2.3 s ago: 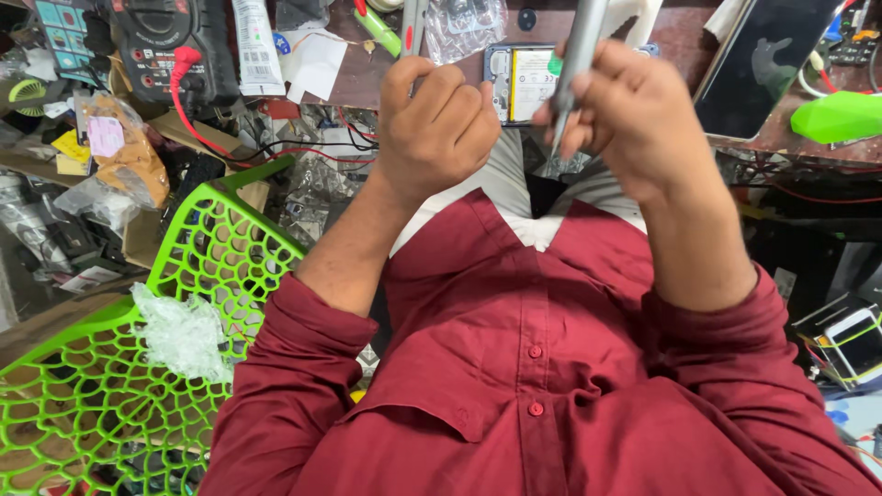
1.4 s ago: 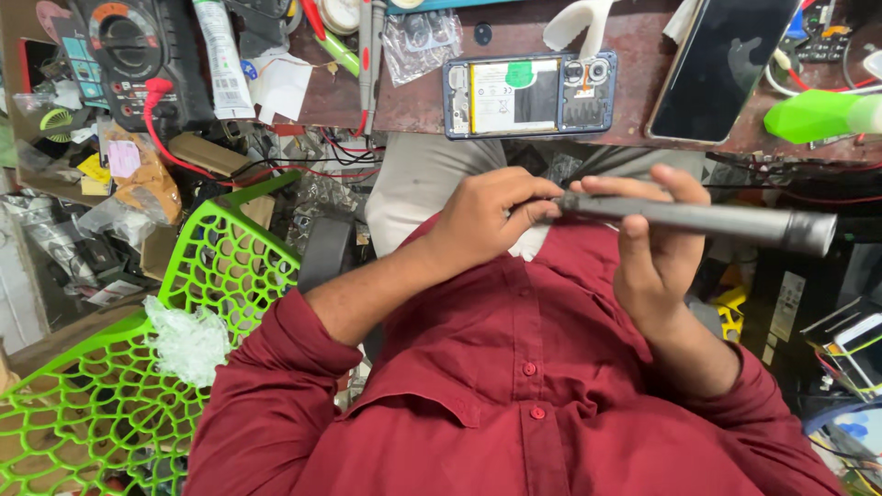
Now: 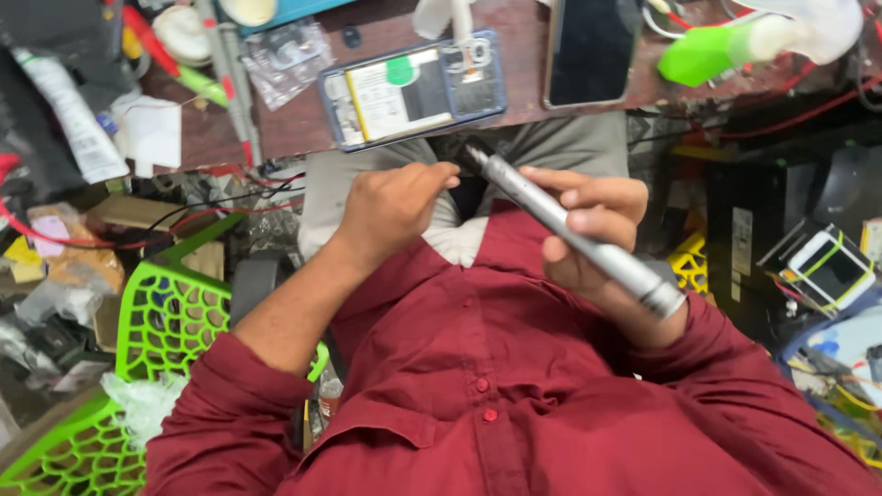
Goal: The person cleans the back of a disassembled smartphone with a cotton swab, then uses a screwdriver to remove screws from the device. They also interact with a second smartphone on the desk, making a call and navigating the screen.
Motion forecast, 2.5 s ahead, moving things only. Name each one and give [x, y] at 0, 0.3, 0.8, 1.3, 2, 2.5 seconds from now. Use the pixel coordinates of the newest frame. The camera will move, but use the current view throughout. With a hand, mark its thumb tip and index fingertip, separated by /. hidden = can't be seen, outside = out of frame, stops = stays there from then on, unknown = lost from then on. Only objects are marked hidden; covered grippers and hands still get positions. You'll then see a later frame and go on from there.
silver electric screwdriver: [576, 230] [584, 239] [539, 264] [569, 213] [564, 227] [586, 252]
left hand: [452, 183]/[450, 177] [458, 190]/[461, 186] [369, 395]/[377, 390] [519, 192]/[528, 151] [497, 154]/[504, 138] [505, 149]/[509, 128]
right hand: [547, 247]/[575, 214] [532, 233]/[602, 261] [505, 261]/[562, 290] [541, 223]/[585, 208] [526, 223]/[574, 216] [545, 239]/[618, 214]

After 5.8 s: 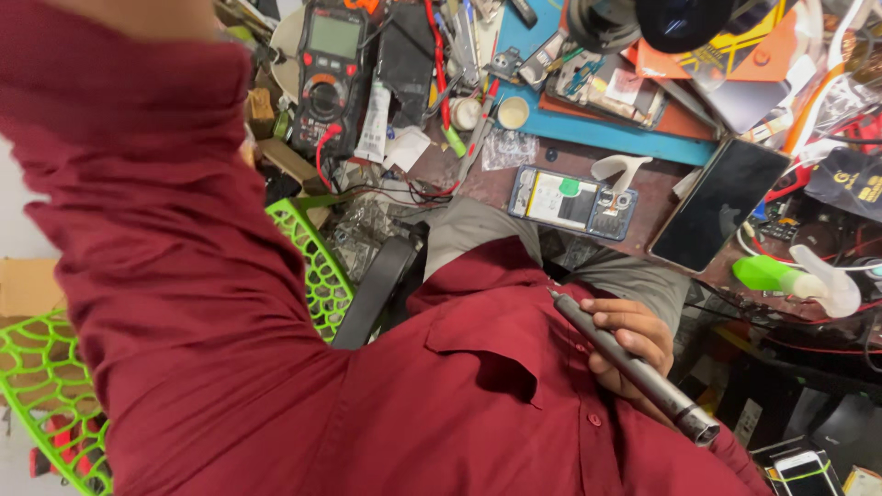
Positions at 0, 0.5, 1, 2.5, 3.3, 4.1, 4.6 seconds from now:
silver electric screwdriver: [634, 368] [616, 369] [618, 362] [598, 338] [636, 376] [727, 349] [688, 271]
round metal speaker with magnet: hidden hidden [375, 107] [472, 140] [458, 152] [451, 128] [459, 122]
right hand: [591, 361]/[622, 326] [576, 363]/[604, 330] [577, 359]/[602, 325] [558, 341]/[580, 305] [591, 375]/[612, 339] [667, 317]/[689, 314] [681, 280]/[691, 275]

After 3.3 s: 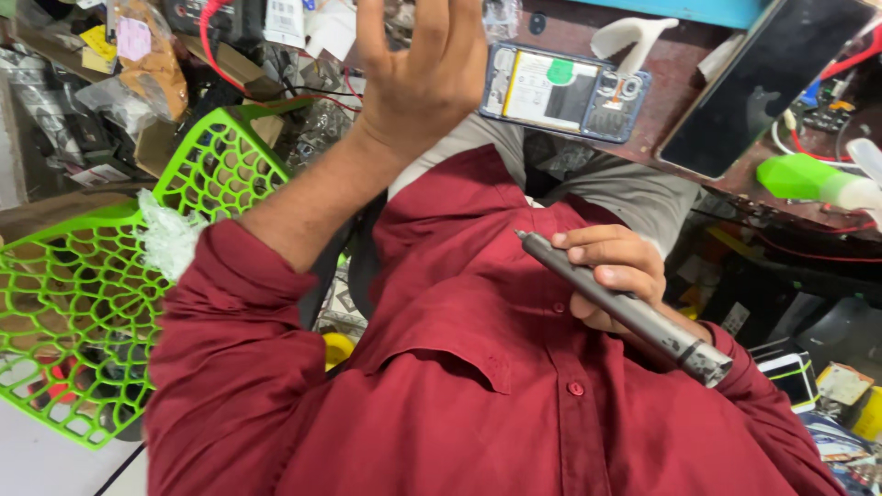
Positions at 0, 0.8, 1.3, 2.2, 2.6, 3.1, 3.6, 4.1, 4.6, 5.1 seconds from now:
silver electric screwdriver: [623, 307] [733, 267] [694, 172] [668, 193] [708, 216] [696, 210] [715, 164] [697, 181] [684, 160] [701, 220]
round metal speaker with magnet: [400, 17] outside outside outside stops
left hand: [445, 33]/[444, 19] [405, 8]/outside outside [437, 80]/[411, 74] [549, 196]/[531, 186] [566, 224]/[545, 211] [566, 230]/[544, 215] [568, 230]/[549, 215] [564, 214]/[556, 209] [586, 212]/[587, 212]
right hand: [571, 304]/[598, 266] [665, 231]/[692, 226] [684, 183]/[698, 176] [667, 198]/[687, 192] [681, 197]/[661, 235] [670, 180]/[658, 202] [690, 155]/[796, 103] [678, 173]/[779, 116] [664, 162]/[754, 96] [679, 212]/[738, 172]

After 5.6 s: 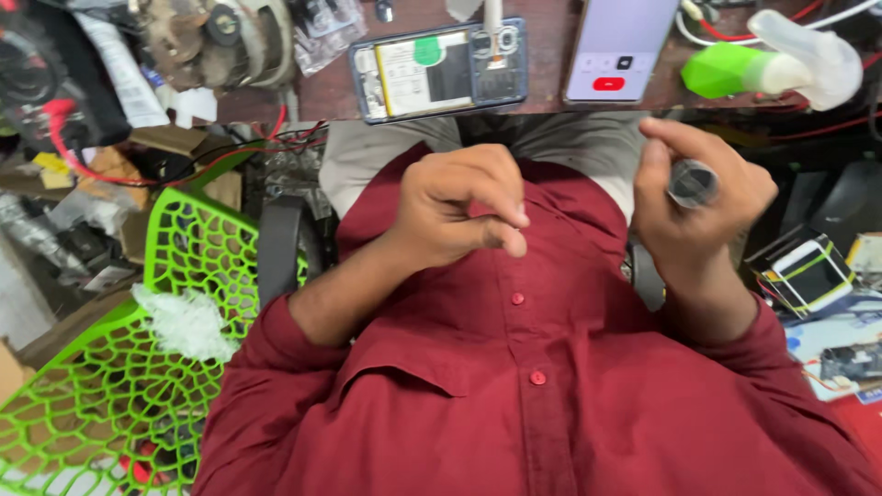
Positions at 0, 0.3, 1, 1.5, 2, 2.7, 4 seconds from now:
silver electric screwdriver: [688, 190] [636, 150] [642, 194] [613, 179] [575, 164] [649, 191] [612, 212]
left hand: [517, 254]/[516, 221] [527, 253]/[518, 221] [513, 224]/[521, 215] [498, 219]/[507, 215] [463, 222]/[455, 210] [471, 195]/[462, 190] [468, 200]/[461, 191]
right hand: [655, 145]/[654, 133] [636, 111]/[639, 87] [560, 223]/[553, 210] [549, 203]/[555, 205] [537, 183]/[533, 184] [627, 200]/[717, 146] [571, 228]/[637, 182]

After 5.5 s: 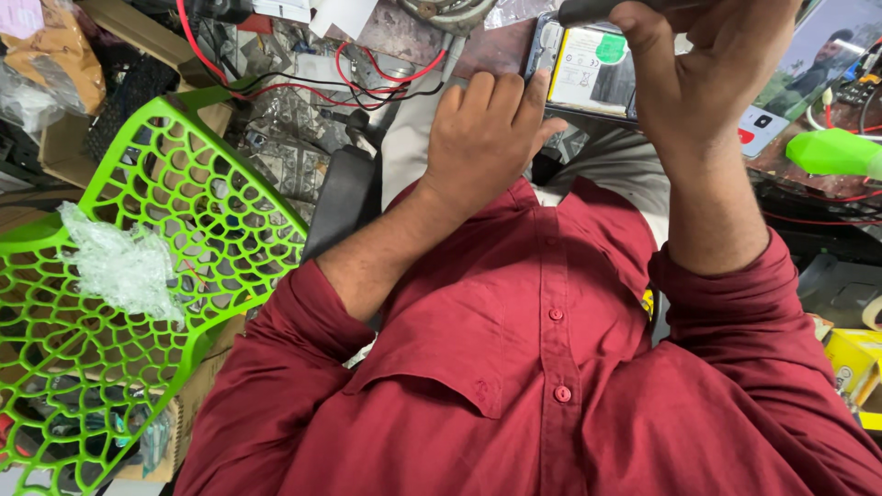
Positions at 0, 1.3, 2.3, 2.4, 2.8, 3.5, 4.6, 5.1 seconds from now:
silver electric screwdriver: [634, 7] [770, 72] [787, 238] [758, 177] [742, 140] [748, 211] [780, 110] [785, 121]
left hand: [560, 126]/[540, 69] [531, 77]/[524, 61] [655, 142]/[640, 136] [711, 144]/[695, 140] [741, 118]/[727, 112] [759, 129]/[752, 118] [752, 117]/[741, 103] [733, 113]/[724, 102]
right hand: [625, 25]/outside [706, 80]/[850, 40] [733, 215]/[795, 185] [727, 187]/[776, 158] [721, 148]/[766, 122] [724, 208]/[767, 182] [751, 126]/[806, 98] [753, 135]/[808, 108]

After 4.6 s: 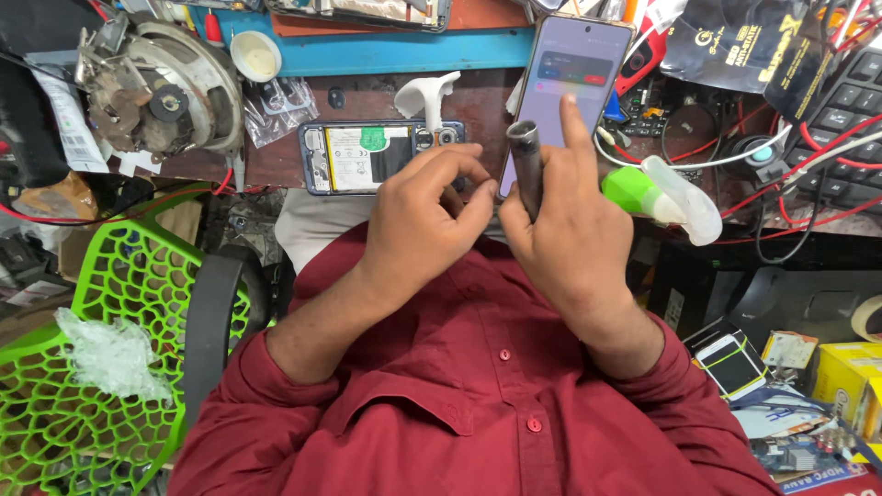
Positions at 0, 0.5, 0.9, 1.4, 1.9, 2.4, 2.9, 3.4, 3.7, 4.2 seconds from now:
silver electric screwdriver: [528, 172] [546, 179] [583, 191] [674, 333] [671, 352] [632, 282] [620, 305] [602, 289] [574, 307] [576, 315]
left hand: [487, 188]/[475, 176] [470, 186]/[460, 177] [464, 192]/[467, 180] [463, 261]/[469, 250] [464, 289]/[470, 279] [456, 232]/[454, 221] [324, 39]/[324, 47] [193, 132]/[173, 142] [195, 128]/[186, 115] [170, 129]/[172, 130]
right hand: [512, 189]/[542, 159] [527, 194]/[557, 165] [543, 204]/[576, 166] [787, 409]/[752, 313] [777, 439]/[748, 336] [677, 336]/[688, 283] [626, 324]/[678, 279] [606, 309]/[656, 262] [563, 321]/[618, 278] [552, 319]/[588, 300]

